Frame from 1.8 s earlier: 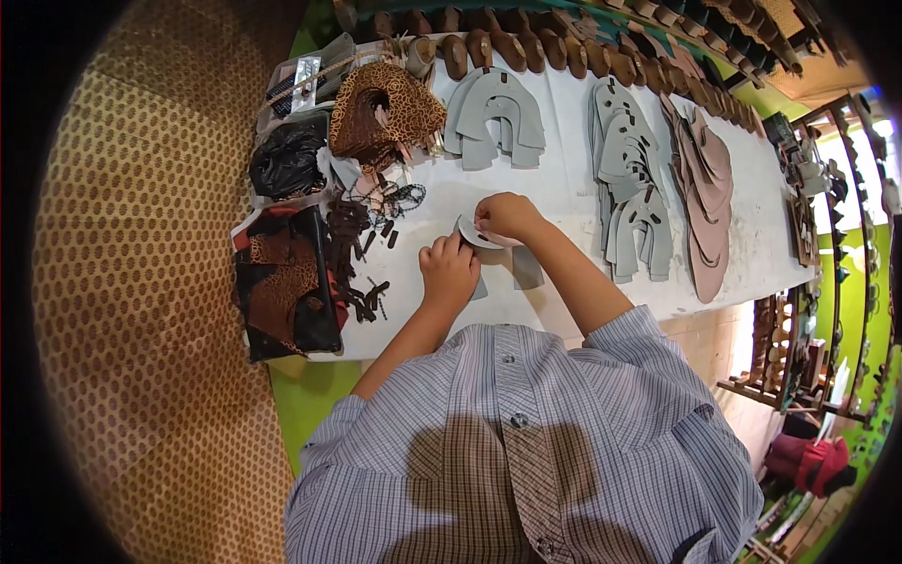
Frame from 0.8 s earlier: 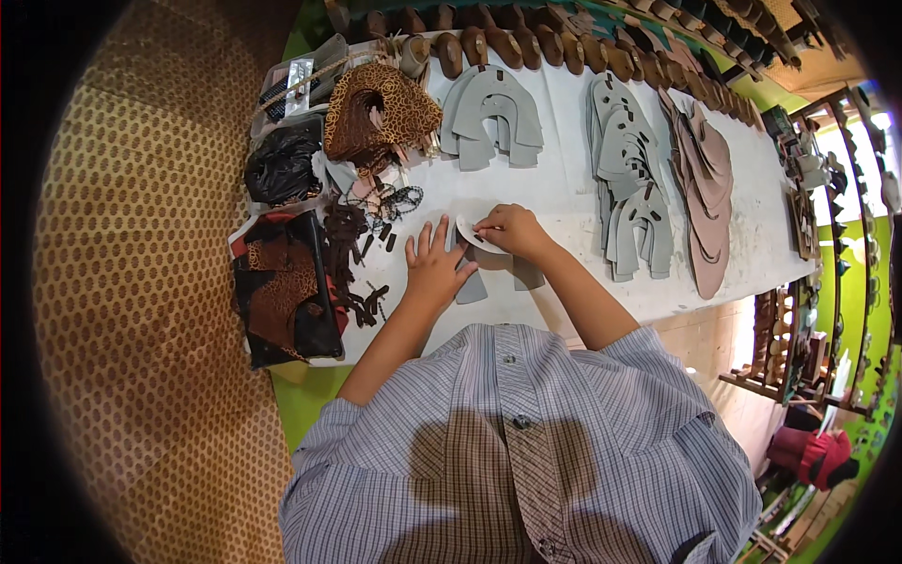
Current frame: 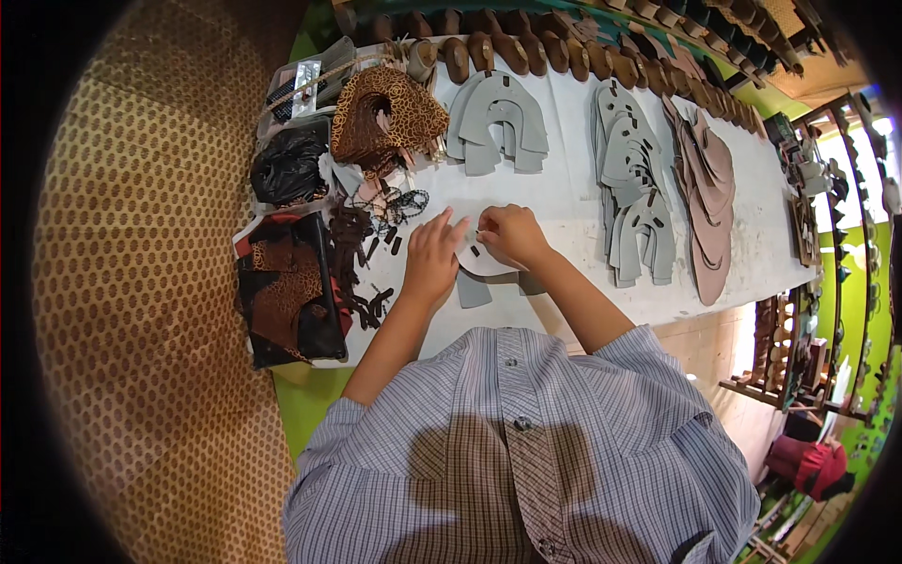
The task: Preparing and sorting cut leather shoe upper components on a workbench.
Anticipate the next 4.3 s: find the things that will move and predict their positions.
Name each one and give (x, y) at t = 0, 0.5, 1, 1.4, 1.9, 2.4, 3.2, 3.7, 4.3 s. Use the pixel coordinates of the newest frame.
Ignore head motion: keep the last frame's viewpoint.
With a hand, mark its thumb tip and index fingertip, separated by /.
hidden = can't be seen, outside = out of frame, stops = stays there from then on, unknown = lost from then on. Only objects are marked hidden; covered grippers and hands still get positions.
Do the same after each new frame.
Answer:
grey U-shaped leather shoe upper: (486, 259) (488, 260) (487, 260) (486, 262) (489, 254) (487, 242) (494, 226) stops
small dark brown strip: (475, 251) (477, 247) (475, 249) (476, 247) (483, 244) (480, 240) (476, 233) stops
left hand: (460, 251)/(464, 222) (457, 254)/(471, 236) (455, 251)/(467, 239) (455, 254)/(467, 241) (468, 275)/(469, 260) (467, 273)/(473, 250) (466, 274)/(472, 246) stops
right hand: (483, 234)/(484, 231) (481, 233)/(485, 233) (481, 234)/(483, 229) (482, 231)/(482, 225) (484, 224)/(486, 221) (491, 250)/(482, 213) (490, 199)/(491, 201) (488, 221)/(485, 218) (479, 230)/(494, 224)

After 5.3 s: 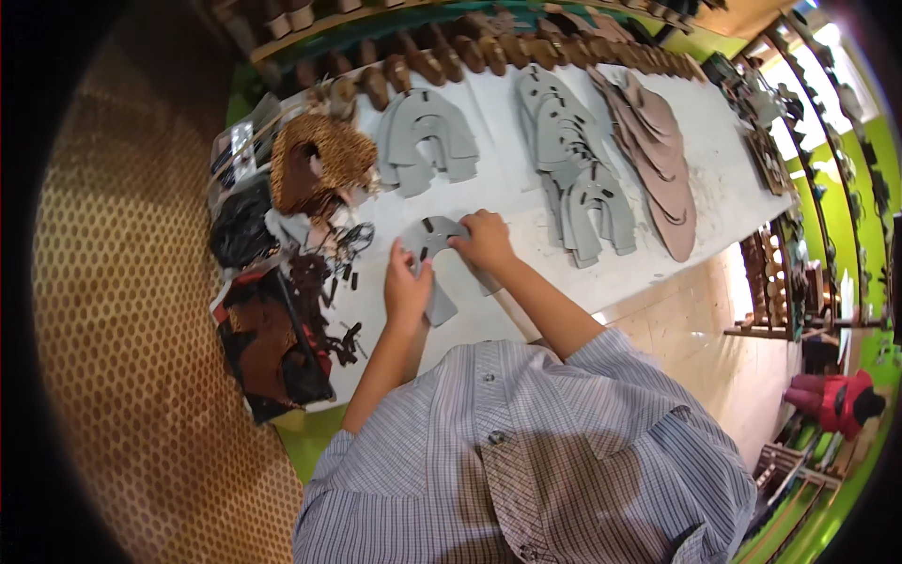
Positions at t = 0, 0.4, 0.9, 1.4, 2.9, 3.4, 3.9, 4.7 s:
grey U-shaped leather shoe upper: (438, 237) (499, 219) (556, 93) (555, 108) stops
grey U-shaped leather shoe upper: (426, 110) (426, 110) (426, 110) (426, 110) (426, 110) (426, 110) (449, 218) (449, 218)
small dark brown strip: (423, 254) (479, 229) (546, 105) hidden hidden hidden hidden hidden
small dark brown strip: hidden hidden hidden hidden (338, 288) (439, 224) (464, 218) (459, 219)
left hand: (425, 260)/(403, 244) (473, 230)/(472, 228) (534, 110)/(520, 110) (399, 161)/(381, 154) (399, 339)/(398, 342) (398, 290)/(397, 287) (449, 206)/(433, 196) (458, 221)/(445, 217)
right hand: (454, 240)/(463, 224) (518, 232)/(517, 219) (585, 119)/(590, 106) (478, 155)/(477, 141) (347, 283)/(343, 279) (445, 227)/(446, 222) (470, 218)/(470, 215) (472, 226)/(466, 221)

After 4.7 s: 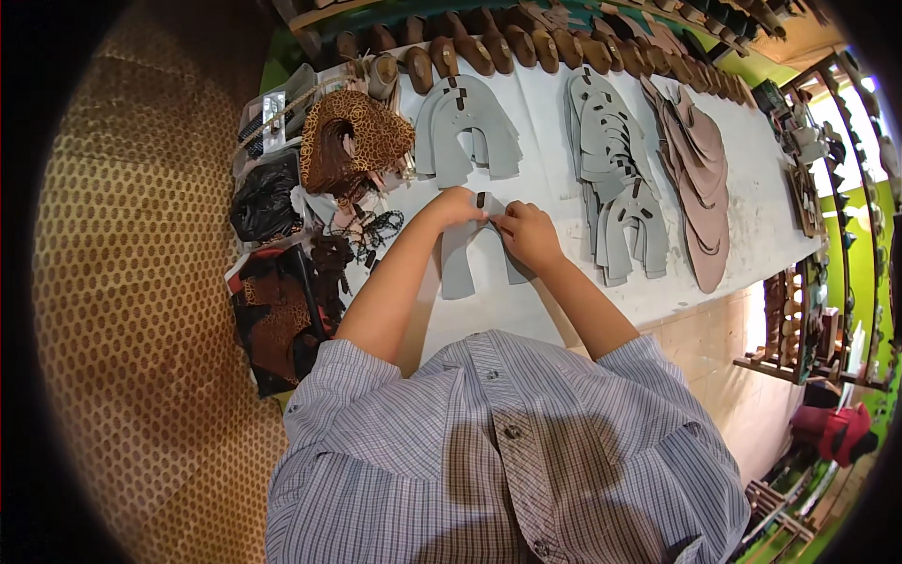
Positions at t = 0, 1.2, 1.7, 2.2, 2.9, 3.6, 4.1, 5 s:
small dark brown strip: hidden hidden hidden hidden (375, 314) (425, 275) (457, 221) (459, 225)
left hand: (491, 219)/(478, 212) (476, 211)/(474, 207) (496, 209)/(481, 216) (467, 218)/(451, 203) (419, 337)/(411, 343) (424, 288)/(423, 282) (452, 234)/(448, 229) (450, 235)/(448, 232)
right hand: (505, 227)/(499, 221) (500, 235)/(499, 224) (501, 234)/(502, 221) (503, 230)/(505, 220) (383, 309)/(377, 308) (431, 277)/(431, 274) (476, 212)/(475, 183) (469, 219)/(484, 206)

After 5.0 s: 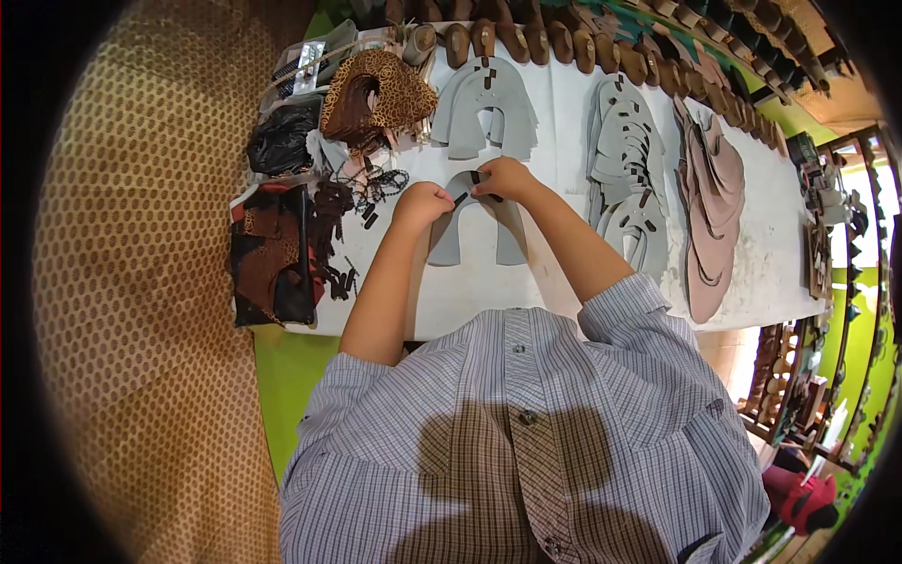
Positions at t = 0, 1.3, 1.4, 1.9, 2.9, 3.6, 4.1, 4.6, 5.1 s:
grey U-shaped leather shoe upper: (476, 190) (481, 197) (473, 193) (475, 196) (476, 184) (495, 190) (595, 173) (630, 120) (630, 120)
small dark brown strip: (496, 197) hidden hidden hidden (501, 193) (515, 196) (620, 183) hidden hidden
small dark brown strip: (461, 199) (464, 195) hidden hidden (466, 195) (478, 198) (577, 186) hidden hidden
left hand: (450, 206)/(449, 203) (459, 223)/(461, 198) (455, 225)/(459, 199) (457, 224)/(453, 197) (461, 224)/(462, 198) (460, 213)/(450, 191) (560, 196)/(565, 194) (582, 143)/(566, 131) (457, 153)/(443, 148)
right hand: (472, 194)/(489, 185) (469, 177)/(472, 184) (472, 189)/(469, 185) (475, 186)/(478, 185) (477, 193)/(490, 185) (524, 206)/(525, 199) (622, 194)/(618, 186) (661, 143)/(682, 128) (510, 155)/(527, 156)

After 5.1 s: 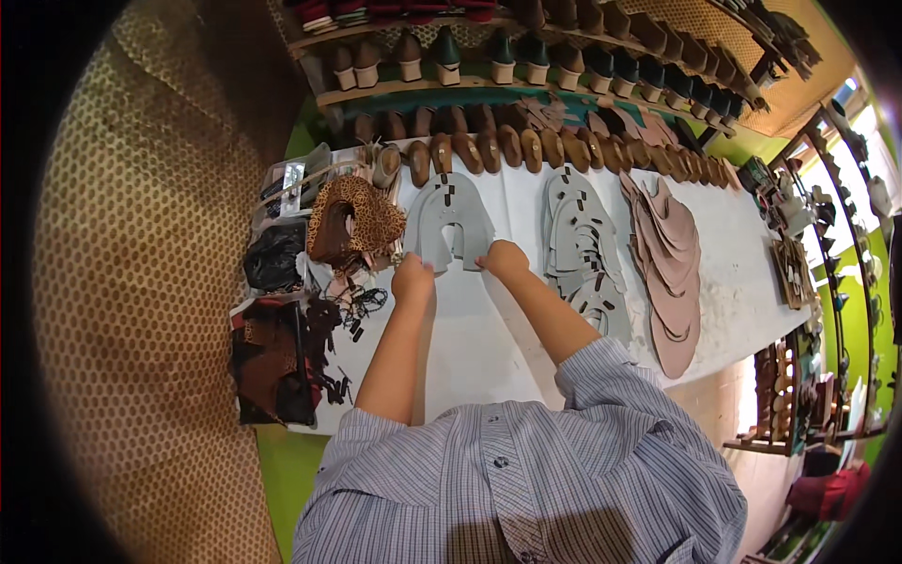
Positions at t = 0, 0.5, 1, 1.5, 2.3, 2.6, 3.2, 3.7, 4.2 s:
grey U-shaped leather shoe upper: (451, 213) (452, 272) (455, 301) stops
small dark brown strip: hidden hidden hidden hidden (423, 323) (440, 316) (439, 313) hidden hidden
left hand: (429, 267)/(416, 263) (419, 313)/(418, 327) (406, 332)/(397, 340) (328, 332)/(317, 319) (421, 330)/(420, 324) (436, 321)/(432, 318) (439, 314)/(438, 308) (442, 321)/(439, 315) (448, 340)/(442, 318)
right hand: (475, 263)/(492, 261) (491, 312)/(505, 325) (462, 345)/(463, 319) (465, 349)/(464, 321) (480, 319)/(478, 311) (468, 302)/(468, 284) (451, 307)/(455, 295) (446, 306)/(456, 299) (454, 301)/(453, 304)

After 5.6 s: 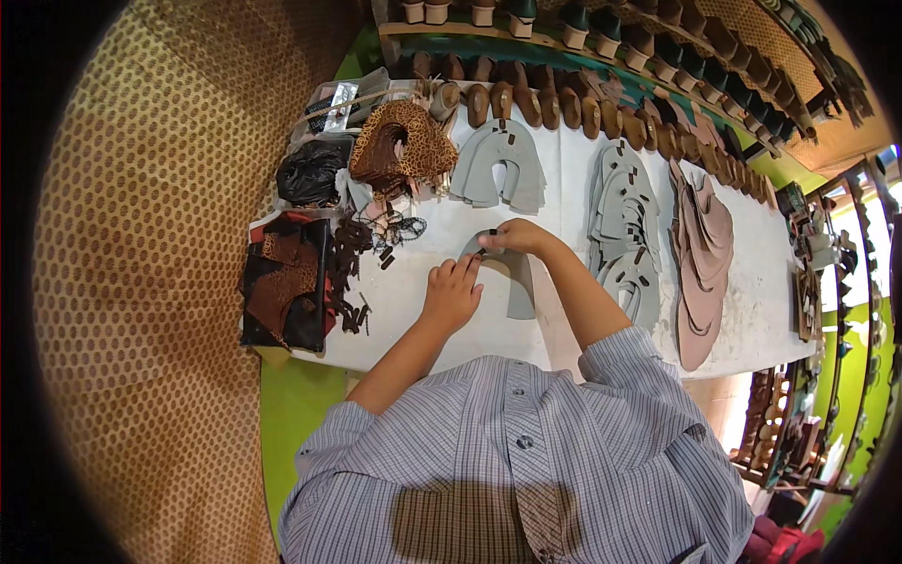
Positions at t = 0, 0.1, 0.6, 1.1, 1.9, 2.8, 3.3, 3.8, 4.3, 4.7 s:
small dark brown strip: hidden hidden hidden hidden (436, 255) (494, 280) (504, 256) stops
left hand: (479, 289)/(477, 258) (480, 289)/(477, 257) (477, 289)/(476, 257) (382, 260)/(379, 251) (426, 260)/(430, 256) (488, 276)/(491, 269) (490, 245)/(484, 224) (500, 255)/(489, 250) stops
right hand: (484, 242)/(499, 244) (482, 253)/(495, 252) (494, 244)/(498, 234) (503, 263)/(502, 253) (496, 271)/(494, 272) (501, 283)/(498, 277) (508, 258)/(513, 261) (511, 262)/(514, 260) (511, 256)/(514, 257) (506, 265)/(510, 260)

